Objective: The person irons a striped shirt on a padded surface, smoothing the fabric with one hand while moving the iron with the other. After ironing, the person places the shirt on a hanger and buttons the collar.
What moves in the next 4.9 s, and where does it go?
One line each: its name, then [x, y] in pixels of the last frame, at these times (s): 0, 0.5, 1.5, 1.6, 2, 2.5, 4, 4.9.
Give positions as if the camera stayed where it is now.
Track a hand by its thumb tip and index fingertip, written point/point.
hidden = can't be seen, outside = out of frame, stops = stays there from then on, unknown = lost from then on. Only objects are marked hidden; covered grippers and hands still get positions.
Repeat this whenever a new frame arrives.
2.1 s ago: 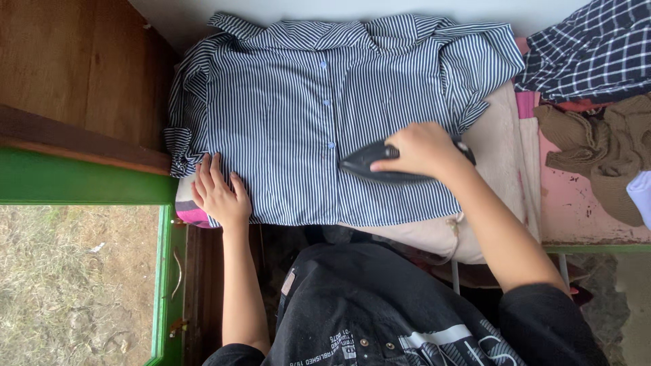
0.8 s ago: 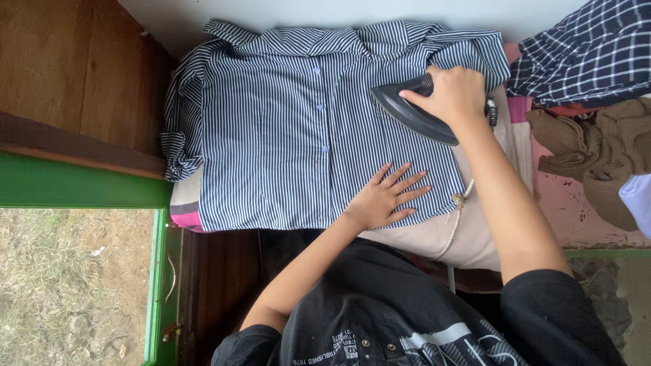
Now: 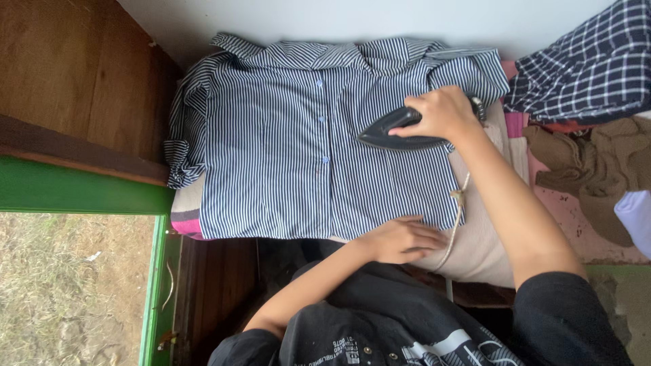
black clothes iron: [419, 127] [398, 104] [389, 123] [389, 138] [386, 170] [386, 195] [430, 202] [410, 138]
left hand: [425, 255]/[441, 241] [229, 174]/[211, 156] [226, 178]/[210, 161] [224, 178]/[208, 161] [278, 213]/[272, 215] [328, 240]/[329, 246] [373, 260]/[365, 256] [417, 243]/[434, 224]
right hand: [392, 134]/[411, 107] [364, 91]/[395, 79] [359, 120]/[393, 111] [361, 141]/[391, 128] [353, 163]/[387, 155] [351, 192]/[385, 185] [405, 219]/[426, 190] [376, 123]/[408, 106]

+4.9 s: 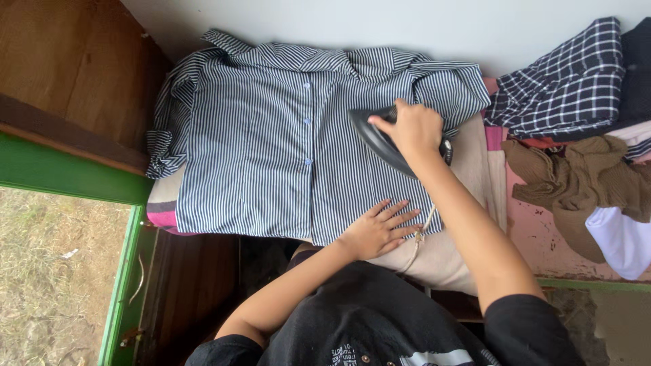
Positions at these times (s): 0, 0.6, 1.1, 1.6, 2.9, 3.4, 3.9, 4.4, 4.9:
black clothes iron: [400, 139] [382, 106] [371, 102] [372, 103] [378, 152] [377, 179] [380, 203] [391, 177] [377, 105]
left hand: [402, 243]/[420, 225] [411, 240]/[430, 224] [412, 239]/[432, 221] [360, 178]/[366, 175] [312, 114]/[323, 96] [309, 115]/[320, 96] [309, 116]/[319, 97] [320, 120]/[314, 91] [323, 118]/[315, 91]
right hand: [368, 124]/[400, 109] [352, 92]/[382, 78] [341, 88]/[371, 76] [342, 90]/[372, 77] [348, 142]/[382, 141] [346, 175]/[375, 174] [347, 209]/[374, 201] [360, 169]/[384, 155] [349, 82]/[380, 75]

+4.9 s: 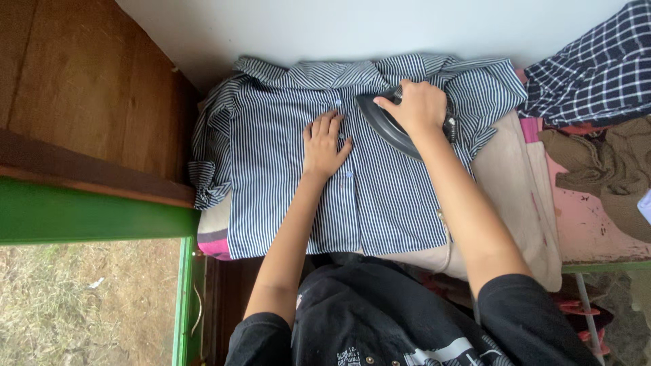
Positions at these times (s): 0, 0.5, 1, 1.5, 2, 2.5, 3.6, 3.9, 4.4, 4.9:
black clothes iron: [404, 122] [412, 126] [410, 123] [409, 124] [451, 130] [452, 129] [405, 127] [406, 135] [417, 162] [423, 202]
left hand: [350, 140]/[339, 114] [332, 108]/[331, 86] [337, 111]/[345, 94] [342, 112]/[340, 88] [344, 112]/[341, 89] [322, 137]/[319, 114] [268, 172]/[252, 148] stops
right hand: [373, 103]/[404, 92] [383, 110]/[413, 104] [382, 116]/[409, 98] [384, 111]/[410, 104] [426, 114]/[455, 101] [428, 113]/[457, 109] [378, 110]/[398, 102] [384, 111]/[403, 116] [395, 134]/[414, 146] [397, 191]/[419, 199]

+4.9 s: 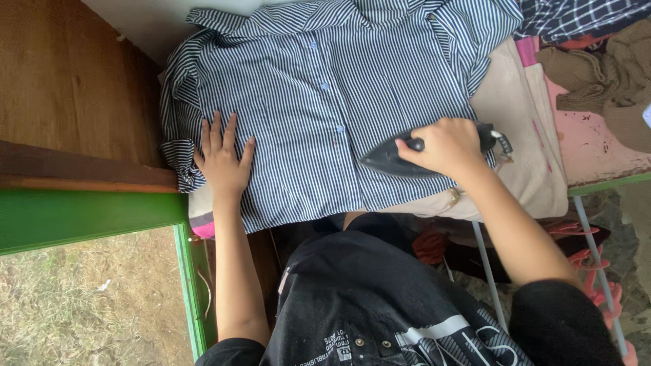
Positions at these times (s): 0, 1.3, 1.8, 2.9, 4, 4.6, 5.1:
black clothes iron: [427, 153] [322, 172] [291, 150] [297, 107] [303, 118] [306, 198] [312, 119]
left hand: [253, 139]/[231, 116] [240, 225]/[249, 230] [247, 226]/[252, 241] [249, 224]/[255, 240] [249, 225]/[255, 234] [240, 223]/[232, 227] [293, 168]/[280, 155]
right hand: [398, 145]/[422, 150] [299, 200]/[318, 174] [252, 160]/[272, 135] [265, 127]/[283, 95] [265, 125]/[289, 104] [287, 236]/[298, 209] [274, 117]/[291, 91]

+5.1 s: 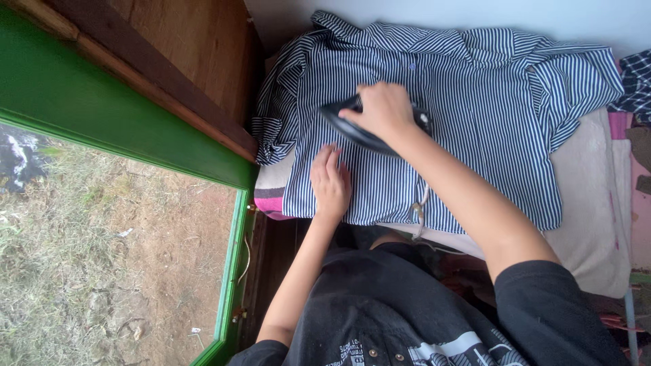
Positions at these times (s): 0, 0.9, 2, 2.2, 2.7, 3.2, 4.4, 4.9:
black clothes iron: [374, 126] [374, 89] [363, 97] [364, 108] [360, 156] [366, 183] [361, 88] [364, 95]
left hand: [344, 166]/[337, 151] [365, 162]/[341, 135] [294, 200]/[289, 217] [295, 202]/[288, 217] [283, 175]/[285, 172] [302, 151]/[303, 139] [309, 152]/[303, 139] [304, 166]/[289, 155]
right hand: [341, 116]/[363, 97] [345, 79]/[369, 61] [329, 95]/[346, 76] [329, 105]/[349, 92] [323, 161]/[343, 151] [332, 198]/[348, 179] [331, 83]/[348, 62] [328, 91]/[353, 76]

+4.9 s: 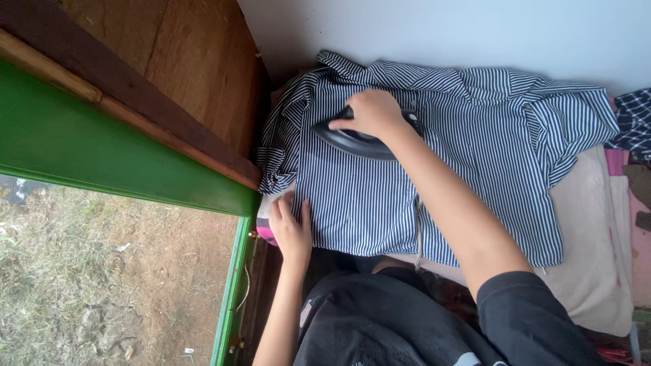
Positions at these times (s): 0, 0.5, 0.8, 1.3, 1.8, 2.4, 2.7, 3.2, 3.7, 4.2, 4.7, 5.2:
black clothes iron: [367, 134] [361, 197] [357, 202] [361, 201] [370, 128] [366, 120] [366, 120] [376, 124] [367, 206] [357, 233] [356, 212] [356, 149]
left hand: [306, 202]/[291, 192] [292, 239]/[290, 251] [287, 244]/[282, 255] [302, 199]/[295, 183] [328, 198]/[313, 178] [330, 197]/[315, 176] [330, 197]/[315, 176] [320, 217]/[297, 204] [289, 248]/[288, 249] [285, 250]/[279, 247] [309, 218]/[293, 205] [335, 208]/[316, 185]
right hand: [332, 129]/[357, 115] [327, 206]/[348, 190] [322, 214]/[339, 198] [329, 209]/[344, 189] [336, 119]/[358, 100] [335, 113]/[355, 93] [336, 114]/[356, 93] [341, 121]/[365, 102] [335, 210]/[348, 191] [323, 249]/[340, 230] [321, 220]/[339, 196] [328, 151]/[342, 119]

